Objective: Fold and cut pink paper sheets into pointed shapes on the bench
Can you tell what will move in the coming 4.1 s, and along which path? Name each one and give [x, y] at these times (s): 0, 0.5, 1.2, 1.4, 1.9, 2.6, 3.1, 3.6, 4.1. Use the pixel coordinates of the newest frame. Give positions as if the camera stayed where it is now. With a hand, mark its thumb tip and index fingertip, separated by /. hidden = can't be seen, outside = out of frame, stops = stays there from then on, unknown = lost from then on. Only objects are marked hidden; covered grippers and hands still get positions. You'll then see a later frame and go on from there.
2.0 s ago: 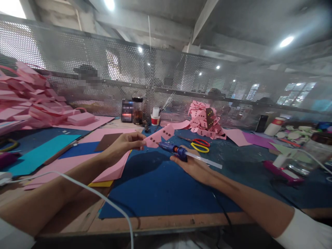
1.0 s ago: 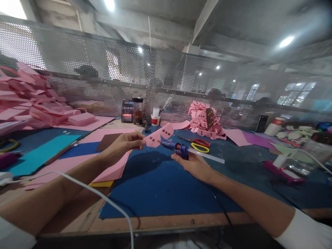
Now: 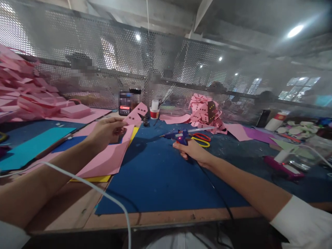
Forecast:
pink paper glasses with dark dots: [135, 115] [131, 113] [132, 113] [132, 113] [132, 113] [150, 123] [156, 129] stops
blue hot glue gun: [179, 137] [174, 141] [174, 141] [174, 141] [175, 139] [180, 133] [178, 136] stops
left hand: [130, 123]/[127, 122] [124, 122]/[123, 121] [125, 123]/[123, 121] [126, 122]/[124, 121] [127, 122]/[124, 121] [139, 132]/[138, 131] [145, 136]/[143, 135] stops

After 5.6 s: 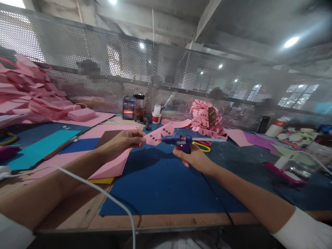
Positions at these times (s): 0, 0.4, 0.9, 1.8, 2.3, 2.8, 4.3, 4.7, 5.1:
pink paper glasses with dark dots: [159, 133] [158, 134] [162, 139] [163, 146] [164, 145] [163, 146] [177, 144] stops
blue hot glue gun: [179, 141] [188, 132] [221, 144] [227, 153] [230, 154] [238, 152] stops
left hand: [148, 140]/[146, 140] [147, 140]/[145, 140] [151, 144]/[149, 143] [152, 148]/[150, 147] [155, 148]/[152, 147] [153, 146]/[150, 147] [166, 145]/[165, 147] [165, 142]/[165, 144] [163, 144]/[162, 146]
right hand: [174, 150]/[176, 154] [183, 140]/[180, 142] [219, 148]/[221, 143] [231, 158]/[233, 154] [233, 159]/[235, 153] [242, 157]/[239, 150] [207, 147]/[202, 140] [205, 153]/[201, 146] [205, 150]/[200, 144]

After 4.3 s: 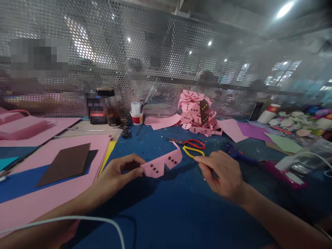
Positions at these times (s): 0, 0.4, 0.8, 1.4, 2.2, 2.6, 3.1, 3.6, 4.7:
pink paper glasses with dark dots: [163, 162] [162, 157] [160, 159] [163, 162] [164, 169] [163, 178] [167, 177] [176, 162] [167, 175]
left hand: [146, 169]/[146, 169] [146, 163]/[146, 163] [143, 166]/[143, 166] [147, 167]/[147, 168] [148, 169]/[148, 172] [147, 172]/[147, 174] [145, 169]/[149, 163] [141, 162]/[142, 148] [146, 172]/[157, 164]
right hand: [202, 166]/[195, 159] [201, 177]/[195, 171] [200, 171]/[193, 165] [198, 169]/[192, 163] [191, 169]/[182, 157] [186, 172]/[182, 173] [187, 174]/[186, 176] [200, 159]/[197, 160] [185, 169]/[183, 170]

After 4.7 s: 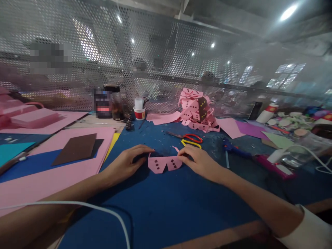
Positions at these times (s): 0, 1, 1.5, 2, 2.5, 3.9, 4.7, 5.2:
pink paper glasses with dark dots: [165, 162] [166, 162] [165, 161] [167, 154] [209, 75] [203, 92] [206, 95] [206, 95]
left hand: [146, 158]/[156, 152] [146, 154]/[152, 150] [146, 154]/[152, 149] [144, 153]/[149, 143] [144, 152]/[147, 141] [143, 152]/[147, 144] stops
right hand: [181, 156]/[179, 158] [184, 153]/[183, 156] [183, 155]/[182, 158] [185, 151]/[185, 151] [226, 79]/[224, 82] [215, 90]/[215, 93] [220, 96]/[221, 97] [218, 96]/[219, 98]

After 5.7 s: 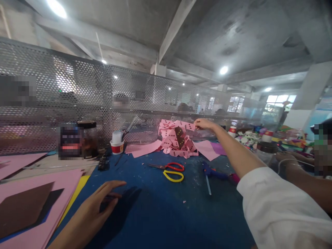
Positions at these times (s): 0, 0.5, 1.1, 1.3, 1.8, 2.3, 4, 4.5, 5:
pink paper glasses with dark dots: [183, 125] [180, 126] [180, 118] [176, 118] [173, 121] [171, 124] stops
left hand: [120, 197]/[127, 186] [120, 197]/[126, 185] [120, 196]/[126, 186] [120, 196]/[126, 186] [120, 196]/[126, 186] [118, 196]/[126, 186] outside/[35, 240] unknown
right hand: [193, 125]/[194, 127] [188, 125]/[190, 128] [187, 119]/[188, 121] [183, 119]/[184, 120] [179, 120]/[181, 120] [181, 120]/[182, 121] outside outside outside

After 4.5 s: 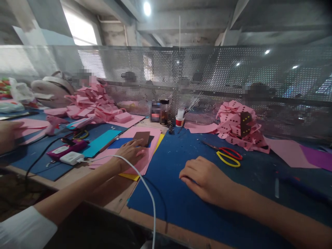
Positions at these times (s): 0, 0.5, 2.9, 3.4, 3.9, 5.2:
pink paper sheet: hidden [126, 163] [187, 153] [195, 152] [197, 147] [193, 157]
right hand: [184, 178]/[182, 181] [141, 174]/[145, 164] [220, 168]/[215, 168] [226, 160]/[222, 162] [227, 160]/[223, 153] [217, 172]/[220, 178]

